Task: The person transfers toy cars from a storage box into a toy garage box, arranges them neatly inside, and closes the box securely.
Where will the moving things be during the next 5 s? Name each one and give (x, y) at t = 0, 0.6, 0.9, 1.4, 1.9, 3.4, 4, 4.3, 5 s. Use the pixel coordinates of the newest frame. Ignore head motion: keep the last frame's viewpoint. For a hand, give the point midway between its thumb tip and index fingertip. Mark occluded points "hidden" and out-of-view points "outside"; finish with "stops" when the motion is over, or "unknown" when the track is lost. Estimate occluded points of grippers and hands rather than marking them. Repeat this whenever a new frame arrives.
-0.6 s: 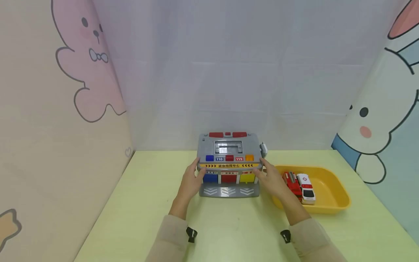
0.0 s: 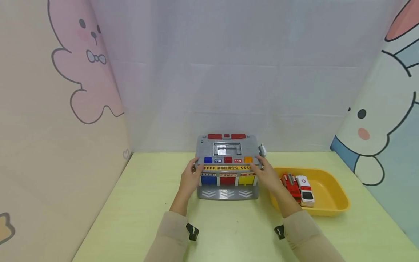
right hand: (253, 159) (252, 157) (252, 157) (252, 158) (258, 157) (295, 164) (301, 173) (302, 179) (303, 183)

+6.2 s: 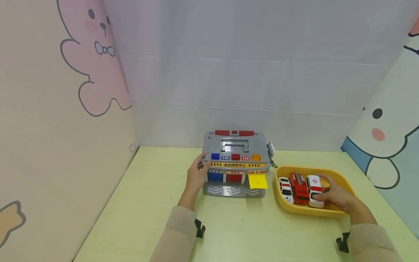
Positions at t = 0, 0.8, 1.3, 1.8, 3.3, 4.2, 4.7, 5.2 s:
white toy ambulance: (315, 191) (317, 186) (310, 183) (301, 185) (276, 212) (262, 209) (258, 201) (256, 198)
right hand: (313, 186) (314, 179) (308, 177) (300, 180) (274, 205) (262, 203) (259, 194) (255, 189)

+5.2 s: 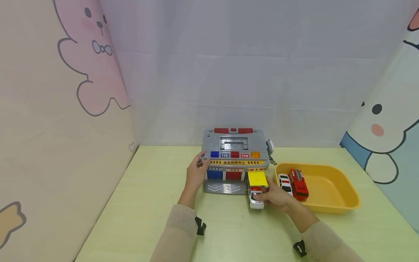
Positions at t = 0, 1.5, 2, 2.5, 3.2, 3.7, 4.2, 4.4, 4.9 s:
right hand: (255, 186) (257, 185) (257, 192) (259, 189) (262, 183) (266, 169) (256, 171) (254, 172) (252, 170)

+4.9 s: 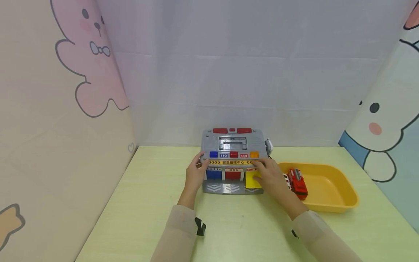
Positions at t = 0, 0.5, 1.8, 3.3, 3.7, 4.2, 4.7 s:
right hand: (252, 170) (251, 168) (250, 168) (238, 158) (237, 155) stops

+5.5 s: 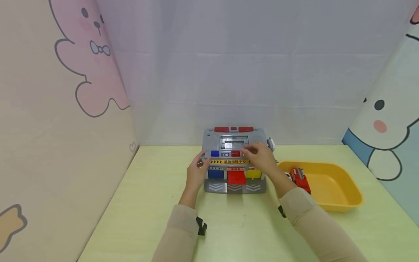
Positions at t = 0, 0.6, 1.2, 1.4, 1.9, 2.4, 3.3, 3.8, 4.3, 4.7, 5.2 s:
right hand: (242, 150) (254, 145) (269, 143) (275, 143) (285, 148) (293, 157) (298, 170) (298, 178) (298, 180) (299, 180) (301, 179)

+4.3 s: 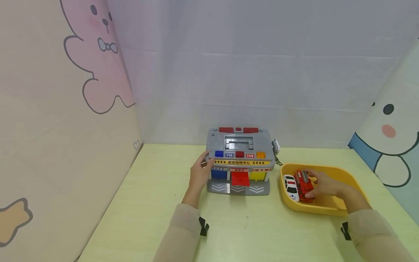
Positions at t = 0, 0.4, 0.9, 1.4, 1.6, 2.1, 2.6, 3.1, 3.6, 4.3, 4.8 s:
red toy fire truck: (305, 186) (306, 185) (306, 183) (309, 181) (309, 181) (307, 180) (304, 180) (297, 184) (287, 189) (273, 193) (264, 194)
right hand: (302, 183) (303, 183) (305, 182) (309, 180) (309, 180) (308, 178) (304, 177) (297, 180) (286, 185) (270, 189) (262, 190)

